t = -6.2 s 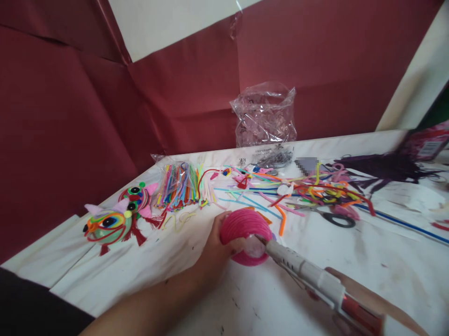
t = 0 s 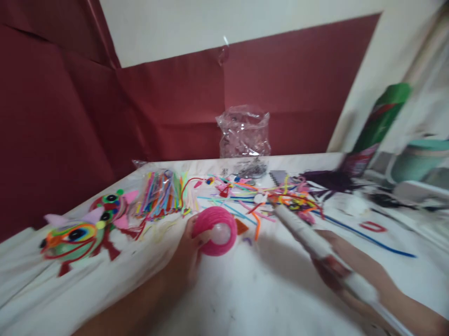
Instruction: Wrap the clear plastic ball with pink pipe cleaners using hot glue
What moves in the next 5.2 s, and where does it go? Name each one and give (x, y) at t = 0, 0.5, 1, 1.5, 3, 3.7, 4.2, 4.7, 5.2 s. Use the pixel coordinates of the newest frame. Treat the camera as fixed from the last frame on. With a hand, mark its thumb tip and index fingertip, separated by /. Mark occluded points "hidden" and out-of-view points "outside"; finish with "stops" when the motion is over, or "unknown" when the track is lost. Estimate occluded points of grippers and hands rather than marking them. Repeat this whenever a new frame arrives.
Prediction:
clear plastic ball wrapped in pink pipe cleaners: (215, 231) (193, 217) (183, 215) (189, 214) (217, 291) (232, 292) (218, 269) (213, 267) (215, 271)
white hot glue gun: (324, 254) (318, 259) (319, 261) (315, 263) (353, 256) stops
left hand: (214, 233)/(205, 215) (186, 217)/(182, 205) (180, 211)/(177, 203) (185, 210)/(181, 202) (184, 300)/(229, 240) (211, 323)/(238, 243) (188, 287)/(224, 223) (180, 272)/(215, 220) (184, 284)/(223, 226)
right hand: (311, 262)/(294, 247) (327, 278)/(319, 267) (364, 248)/(361, 237) (352, 285)/(325, 261) (228, 246)/(238, 252) (242, 244)/(251, 255) (244, 242)/(255, 256) (257, 222)/(248, 231) (250, 230)/(255, 248)

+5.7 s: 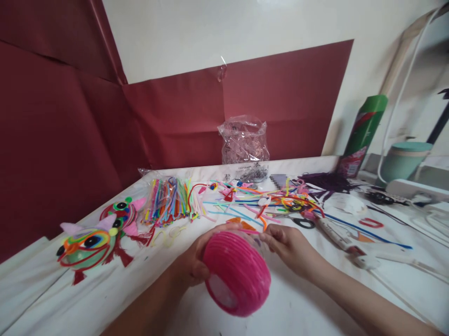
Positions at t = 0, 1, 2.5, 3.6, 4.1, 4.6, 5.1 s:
clear plastic ball wrapped in pink pipe cleaners: (236, 272) (245, 280) (235, 244) (230, 243) stops
left hand: (205, 283)/(237, 228) (224, 317)/(248, 241) (234, 246)/(233, 222) (233, 246)/(223, 221) (238, 252)/(226, 222) (238, 251)/(225, 223) (236, 245)/(224, 223)
right hand: (254, 236)/(271, 249) (257, 237)/(265, 252) (267, 231)/(263, 234) (258, 256)/(252, 264) (254, 266)/(241, 268) (255, 261)/(243, 262) (251, 263)/(239, 263)

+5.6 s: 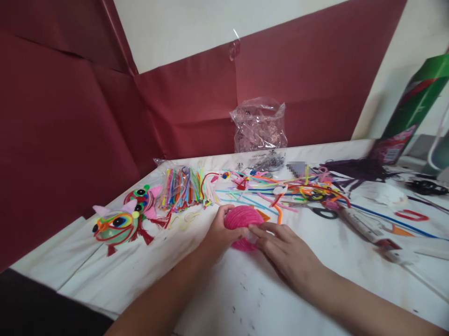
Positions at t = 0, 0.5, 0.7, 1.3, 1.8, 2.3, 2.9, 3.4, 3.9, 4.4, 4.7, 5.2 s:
clear plastic ball wrapped in pink pipe cleaners: (243, 228) (239, 221) (241, 223) (257, 226) (279, 233) (287, 234) (293, 242) (293, 241) (292, 248) (292, 243) stops
left hand: (249, 231)/(236, 210) (232, 216)/(230, 209) (256, 248)/(256, 248) (254, 252)/(257, 262) (246, 240)/(245, 254) (227, 219)/(228, 232) (229, 215)/(223, 226) (229, 214)/(223, 227) (245, 226)/(242, 232) (253, 239)/(249, 239) (250, 237)/(245, 245) (252, 238)/(246, 244)
right hand: (264, 246)/(250, 247) (273, 223)/(273, 233) (267, 244)/(268, 255) (266, 252)/(270, 265) (267, 253)/(275, 269) (275, 235)/(270, 247) (281, 243)/(281, 258) (279, 242)/(285, 256) (282, 234)/(295, 257) (276, 248)/(284, 268) (273, 257)/(281, 278) (269, 251)/(264, 254)

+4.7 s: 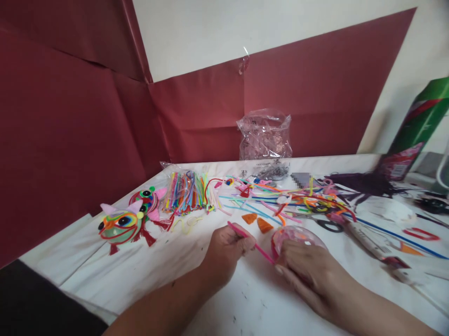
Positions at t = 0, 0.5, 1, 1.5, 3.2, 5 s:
clear plastic ball wrapped in pink pipe cleaners: (298, 249) (300, 251) (303, 254) (306, 253) (262, 241) (256, 239)
left hand: (255, 243)/(250, 251) (257, 244)/(251, 250) (271, 251)/(260, 258) (269, 254)/(264, 259) (258, 236)/(254, 217) (264, 246)/(248, 216)
right hand: (278, 265)/(286, 287) (274, 258)/(268, 261) (275, 259)/(270, 258) (276, 261)/(277, 278) (293, 233)/(288, 241) (433, 267)/(400, 257)

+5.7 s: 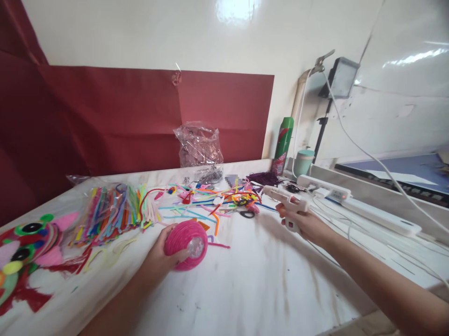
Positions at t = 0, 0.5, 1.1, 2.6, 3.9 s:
white hot glue gun: (288, 203) (231, 242) (224, 245) stops
right hand: (281, 209)/(277, 209) (228, 256)/(223, 244) (219, 259)/(217, 258) (221, 255)/(220, 260) (222, 256)/(221, 261)

